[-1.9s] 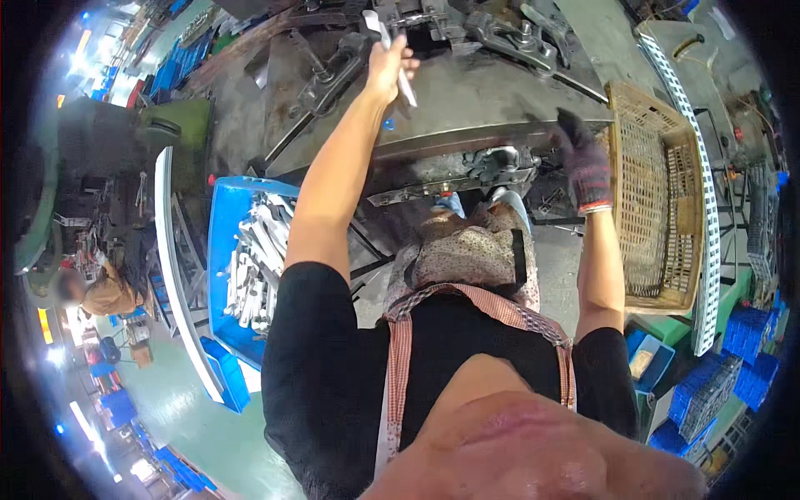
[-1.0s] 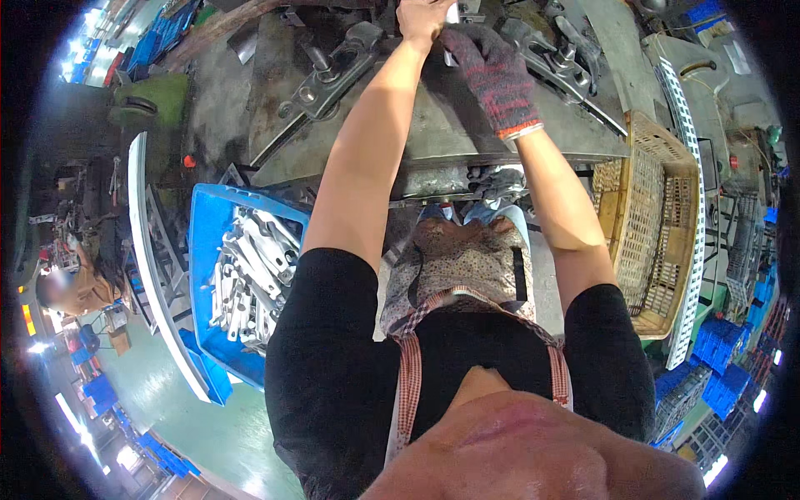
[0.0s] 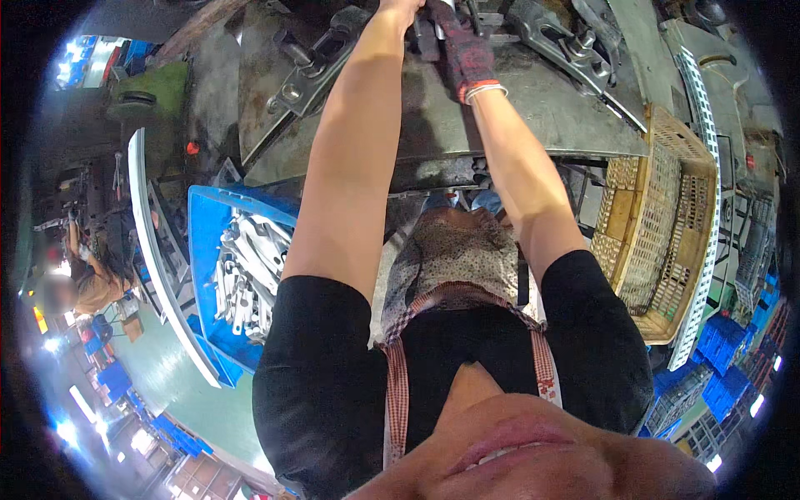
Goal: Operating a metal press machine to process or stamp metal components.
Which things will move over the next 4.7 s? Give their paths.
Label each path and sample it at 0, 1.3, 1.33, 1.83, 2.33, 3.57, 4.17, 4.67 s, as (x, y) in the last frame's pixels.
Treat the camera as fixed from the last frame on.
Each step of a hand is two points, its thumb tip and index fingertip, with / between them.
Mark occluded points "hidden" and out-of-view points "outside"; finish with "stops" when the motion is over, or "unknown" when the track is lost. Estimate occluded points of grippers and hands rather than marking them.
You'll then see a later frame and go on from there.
silver metal bracket: (445, 4) outside outside (450, 1) (450, 1) (655, 233) hidden hidden
silver metal bracket: hidden hidden hidden hidden (232, 269) (368, 84) (446, 28) (434, 17)
left hand: outside outside outside (251, 231)/(241, 230) (253, 238)/(250, 245) (333, 51)/(348, 52) outside outside
right hand: (438, 11)/(452, 10) (433, 30)/(433, 17) (435, 29)/(432, 18) (466, 71)/(449, 74) (465, 35)/(449, 37) (641, 224)/(637, 227) (459, 50)/(441, 48) outside

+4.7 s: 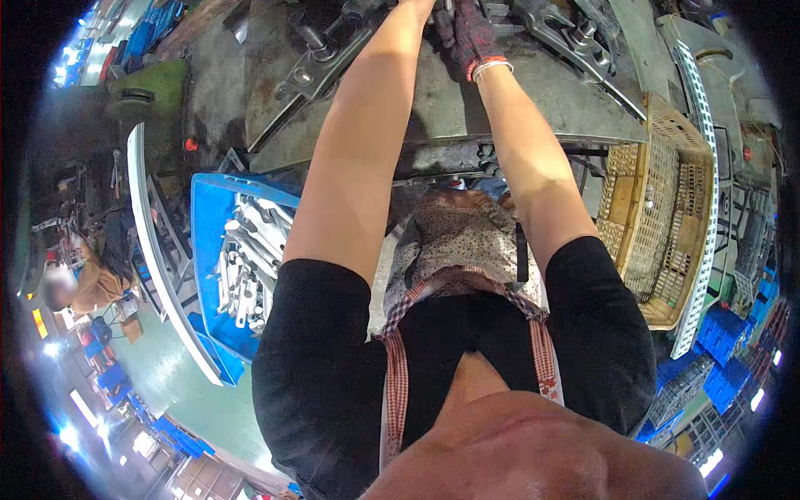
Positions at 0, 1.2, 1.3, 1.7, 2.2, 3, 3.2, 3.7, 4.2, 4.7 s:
silver metal bracket: (448, 4) outside (434, 5) (434, 5) (434, 5) (682, 96) (668, 200) (657, 214) stops
silver metal bracket: hidden hidden hidden hidden (233, 248) outside outside outside outside outside
left hand: outside (449, 14)/outside (394, 109)/(380, 87) (255, 237)/(245, 248) (226, 240)/(236, 241) outside outside outside outside outside
right hand: outside (461, 9)/(452, 12) (457, 27)/(441, 29) (461, 56)/(451, 56) (466, 46)/(454, 44) (647, 81)/(643, 72) (652, 122)/(632, 107) (440, 2)/outside (445, 2)/(444, 2) (439, 4)/outside

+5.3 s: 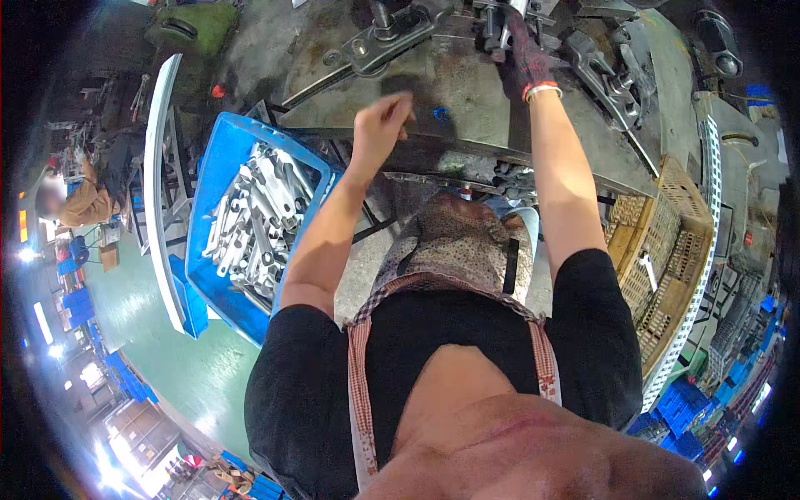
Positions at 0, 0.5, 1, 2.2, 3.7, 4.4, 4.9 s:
silver metal bracket: (514, 15) (518, 15) (665, 221) stops
silver metal bracket: hidden hidden hidden (328, 96) (522, 15) (506, 24) (506, 24)
left hand: (409, 105)/(411, 99) outside/(506, 4) (435, 88)/(427, 69) (316, 72)/(335, 81) outside/(504, 5) (255, 177)/(246, 177) (275, 176)/(278, 197)
right hand: (503, 23)/(505, 15) (497, 34)/(500, 13) (504, 68)/(493, 75) (507, 36)/(498, 31) (495, 29)/(508, 13) (503, 64)/(496, 67) (505, 64)/(500, 64)

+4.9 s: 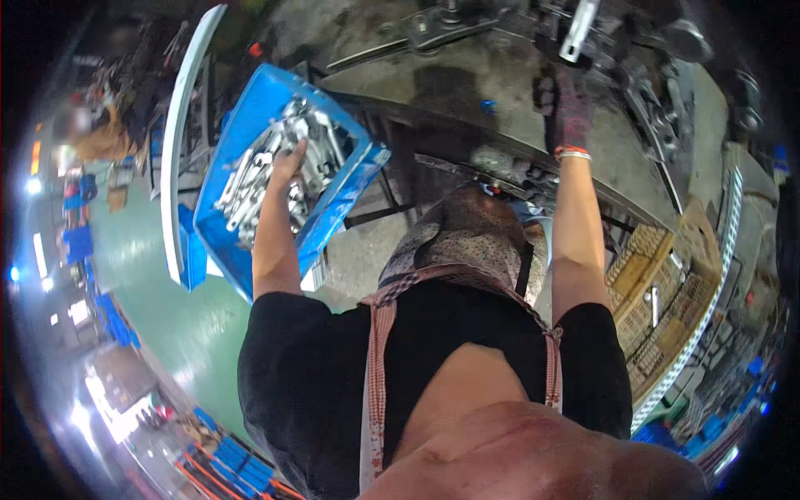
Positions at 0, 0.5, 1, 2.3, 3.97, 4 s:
silver metal bracket: (579, 29) (579, 29) (635, 47) (683, 272) stops
silver metal bracket: hidden (246, 166) (495, 46) (583, 21) (717, 111) (725, 137)
left hand: (304, 138)/(303, 160) (255, 159)/(250, 158) (493, 11)/(494, 26) (581, 6)/outside outside/(567, 13) outside/(572, 13)
right hand: (558, 71)/(553, 71) (555, 65)/(551, 62) (652, 18)/(635, 7) (551, 53)/(557, 33) (684, 99)/(669, 92) (700, 122)/(686, 114)

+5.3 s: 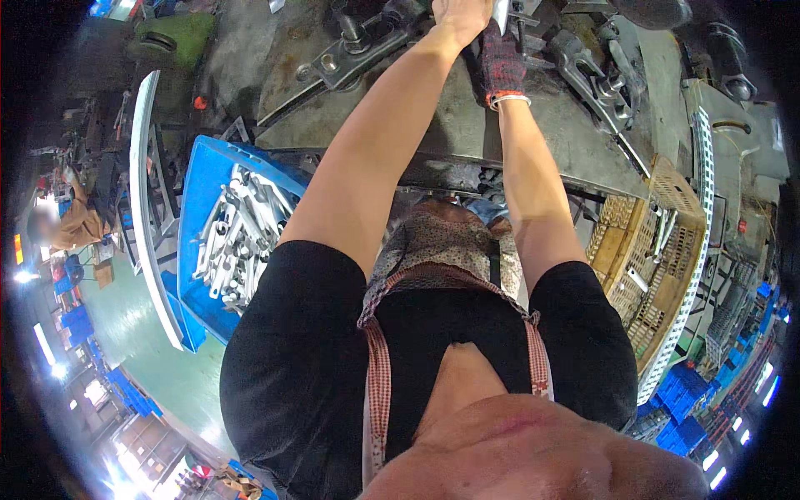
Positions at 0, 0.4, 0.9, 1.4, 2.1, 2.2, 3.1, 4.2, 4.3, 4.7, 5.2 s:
silver metal bracket: (501, 14) (500, 11) outside (490, 31) (490, 31) (490, 31) (490, 31) hidden hidden hidden hidden
silver metal bracket: hidden hidden hidden hidden (218, 199) (238, 171) (507, 25) (468, 36) stops
left hand: outside/(476, 1) outside outside (249, 172)/(242, 174) (208, 173)/(227, 167) (234, 138)/(254, 129) outside (350, 108)/(342, 88) (320, 125)/(311, 110) (255, 197)/(243, 205) (192, 167)/(210, 162)
right hand: (479, 36)/(485, 21) (481, 49)/(479, 22) (485, 34)/(494, 17) (485, 68)/(477, 69) (486, 50)/(473, 46) (488, 41)/(476, 36) (643, 131)/(631, 123) (485, 55)/(479, 61) (486, 59)/(479, 64) (488, 66)/(481, 65) (486, 60)/(479, 55)

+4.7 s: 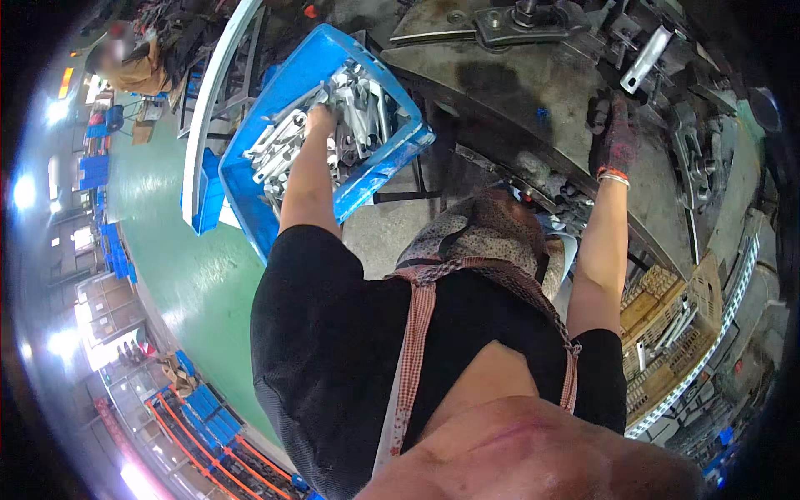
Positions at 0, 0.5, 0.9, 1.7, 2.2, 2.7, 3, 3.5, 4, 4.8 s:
silver metal bracket: (646, 59) (646, 59) (658, 68) (686, 323) stops
silver metal bracket: hidden (323, 61) (566, 42) (636, 65) (646, 63) (647, 55) (651, 47) (653, 45) (643, 66) (643, 66)
silver metal bracket: hidden hidden hidden hidden hidden hidden hidden hidden (328, 91) (309, 123)
left hand: (339, 110)/(323, 113) (305, 47)/(323, 52) (564, 14)/(565, 30) (648, 38)/(632, 38) (650, 52)/(631, 50) (649, 35)/(629, 40) (647, 35)/(628, 39) (655, 50)/(639, 43) (345, 101)/(340, 110) (305, 102)/(307, 109)
right hand: (616, 98)/(610, 95) (614, 93)/(609, 86) (644, 73)/(636, 73) (629, 101)/(630, 88) (614, 76)/(620, 71) (626, 65)/(626, 56) (621, 62)/(624, 49) (626, 65)/(624, 57) (606, 106)/(596, 101) (622, 67)/(613, 70)

